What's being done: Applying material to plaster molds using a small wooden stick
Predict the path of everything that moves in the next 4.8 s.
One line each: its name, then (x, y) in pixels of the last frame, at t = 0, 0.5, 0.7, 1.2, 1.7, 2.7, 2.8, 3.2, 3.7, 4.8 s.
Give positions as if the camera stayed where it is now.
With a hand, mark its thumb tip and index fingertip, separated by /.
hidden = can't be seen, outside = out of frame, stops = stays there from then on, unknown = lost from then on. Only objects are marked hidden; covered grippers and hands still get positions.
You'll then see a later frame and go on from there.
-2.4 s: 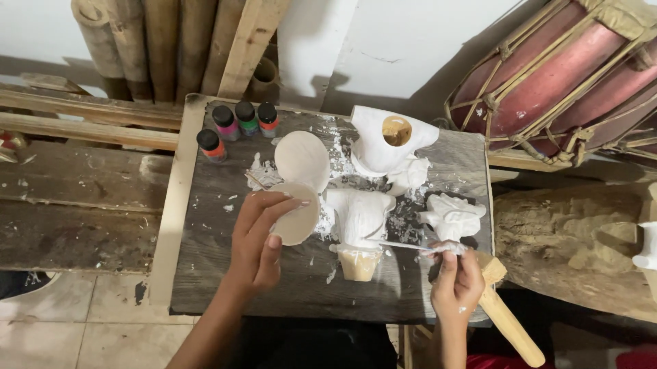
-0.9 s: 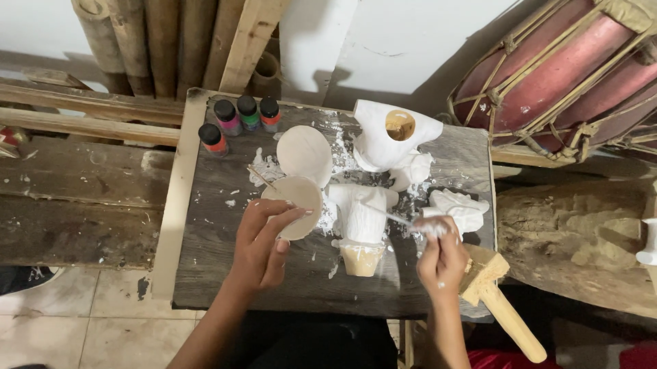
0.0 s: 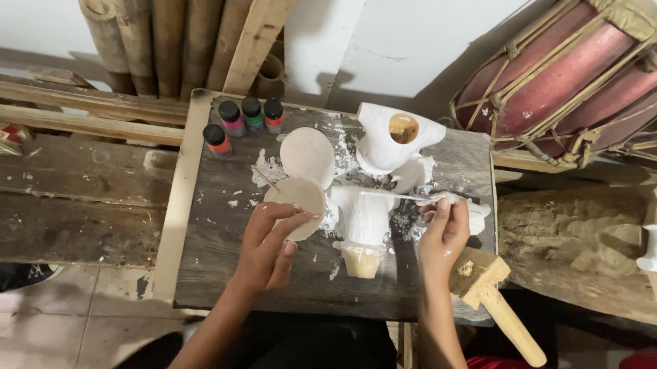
thin white-coated stick brush: (419, 199) (419, 238) (419, 228) (418, 206) (414, 245) (418, 224) (419, 235) (423, 245) (425, 223) (320, 202)
left hand: (289, 245)/(312, 215) (292, 243)/(317, 214) (294, 246)/(317, 215) (292, 245)/(316, 216) (291, 243)/(312, 215) (291, 248)/(314, 219) (291, 247)/(314, 218) (294, 248)/(317, 219) (281, 249)/(301, 217) (258, 248)/(268, 211)
right hand: (448, 205)/(437, 203) (457, 240)/(443, 242) (458, 231)/(447, 229) (455, 211)/(441, 214) (451, 247)/(436, 251) (455, 236)/(446, 233) (456, 244)/(446, 241) (457, 251)/(444, 250) (471, 239)/(461, 238) (326, 206)/(316, 208)

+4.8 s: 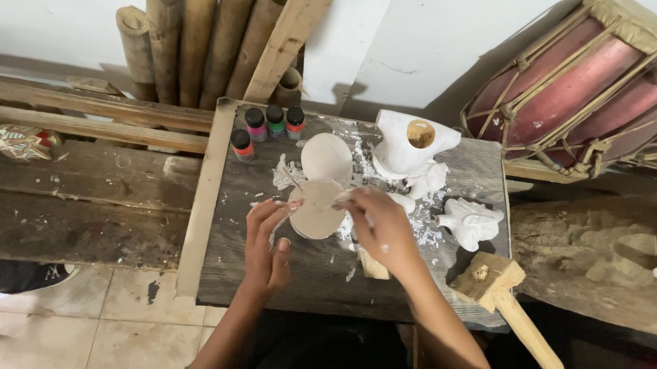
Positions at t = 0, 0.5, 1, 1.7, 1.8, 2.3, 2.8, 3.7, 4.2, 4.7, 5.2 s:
thin white-coated stick brush: (340, 201) (365, 202) (382, 202) (433, 228) (434, 229) (433, 207) (434, 239) (433, 240) (434, 223) (434, 243) (436, 245)
left hand: (284, 240)/(293, 207) (286, 238)/(295, 204) (287, 235)/(297, 204) (287, 232)/(298, 200) (287, 234)/(297, 202) (285, 237)/(296, 208) (292, 239)/(303, 209) (296, 243)/(305, 211) (297, 246)/(307, 215) (293, 247)/(303, 217) (294, 249)/(302, 218)
right hand: (346, 205)/(336, 206) (402, 194)/(393, 202) (423, 196)/(414, 197) (471, 230)/(463, 232) (471, 230)/(463, 232) (471, 214)/(458, 220) (470, 247)/(458, 248) (467, 248)/(459, 245) (467, 234)/(459, 232) (468, 253)/(457, 250) (468, 253)/(453, 256)

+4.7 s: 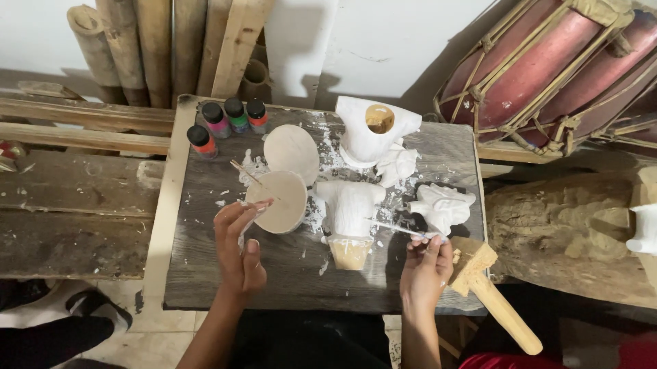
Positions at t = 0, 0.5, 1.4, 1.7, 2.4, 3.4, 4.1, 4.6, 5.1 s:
thin white-coated stick brush: (407, 231) (407, 233) (396, 231) (387, 220) (381, 238) (292, 191) (314, 194) (321, 193) (328, 189)
left hand: (249, 242)/(260, 210) (248, 244)/(258, 212) (251, 252)/(260, 215) (250, 252)/(259, 217) (246, 257)/(257, 226) (250, 239)/(254, 206) (255, 240)/(259, 209) stops
right hand: (440, 239)/(429, 237) (439, 238)/(425, 242) (432, 234)/(421, 235) (418, 225)/(408, 227) (405, 243)/(399, 242) (282, 206)/(288, 204) (348, 186)/(339, 185) (363, 180)/(353, 188) (372, 177)/(362, 182)

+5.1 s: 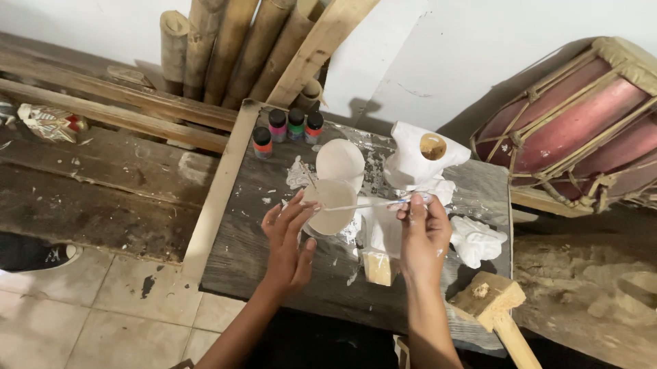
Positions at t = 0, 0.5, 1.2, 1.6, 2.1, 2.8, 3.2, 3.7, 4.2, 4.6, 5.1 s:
thin white-coated stick brush: (374, 204) (450, 235) (451, 228) (447, 267) (457, 247) (452, 246) (456, 245) (453, 256) (447, 240) (450, 253) (445, 261)
left hand: (312, 239)/(318, 208) (329, 244)/(332, 213) (326, 244)/(330, 217) (331, 245)/(336, 221) (331, 249)/(336, 225) (333, 250)/(338, 224) (343, 250)/(345, 228) (381, 269)/(371, 234) (381, 273)/(367, 228) stops
right hand: (418, 199)/(408, 202) (490, 240)/(483, 242) (483, 239)/(474, 235) (466, 288)/(463, 282) (491, 259)/(479, 264) (474, 259)/(467, 256) (483, 259)/(476, 259) (475, 271)/(467, 272) (467, 256)/(455, 260) (471, 271)/(466, 264) (464, 276)/(455, 285)

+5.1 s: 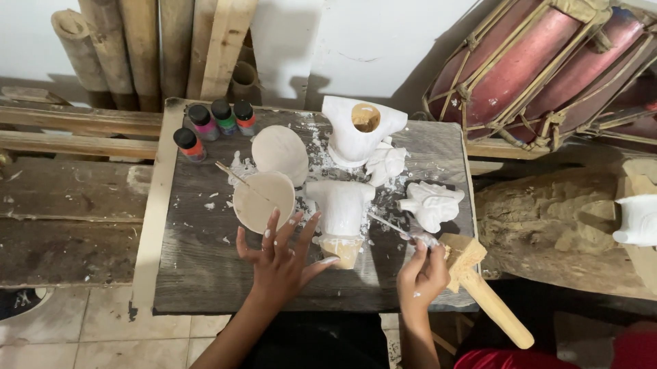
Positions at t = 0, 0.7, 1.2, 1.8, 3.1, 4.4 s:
thin white-coated stick brush: (403, 233) (372, 222) (367, 248) (361, 219) (335, 192) (302, 187)
left hand: (341, 259)/(316, 216) (338, 256)/(309, 216) (335, 259)/(307, 220) (331, 259)/(300, 221) (313, 247)/(271, 209) (296, 236)/(240, 201)
right hand: (423, 245)/(416, 255) (393, 233)/(383, 223) (392, 256)/(382, 254) (383, 223)/(367, 221) (361, 196)/(348, 194) (316, 180)/(316, 175)

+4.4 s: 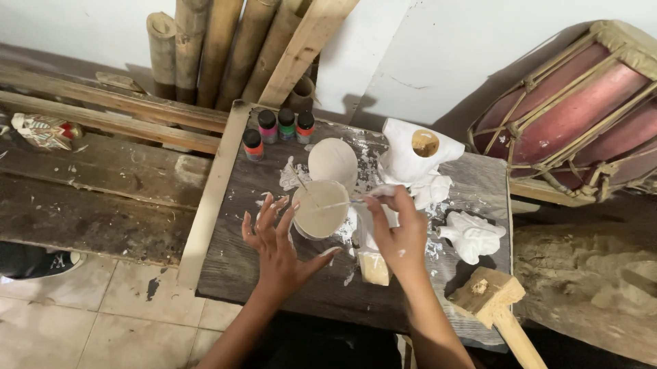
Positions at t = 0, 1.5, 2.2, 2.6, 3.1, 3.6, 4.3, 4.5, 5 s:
thin white-coated stick brush: (354, 202) (417, 227) (400, 233) (403, 237) (399, 239) (405, 214) (407, 213) (409, 220) (399, 218)
left hand: (338, 247)/(295, 206) (346, 256)/(301, 218) (342, 257)/(296, 223) (347, 263)/(304, 226) (355, 268)/(319, 229) (364, 272)/(337, 235) stops
right hand: (368, 198)/(369, 193) (441, 225)/(448, 233) (410, 235)/(408, 228) (413, 240)/(413, 235) (403, 239)/(407, 245) (412, 216)/(409, 211) (418, 215)/(414, 208) (420, 221)/(422, 219) (414, 222)/(403, 218)

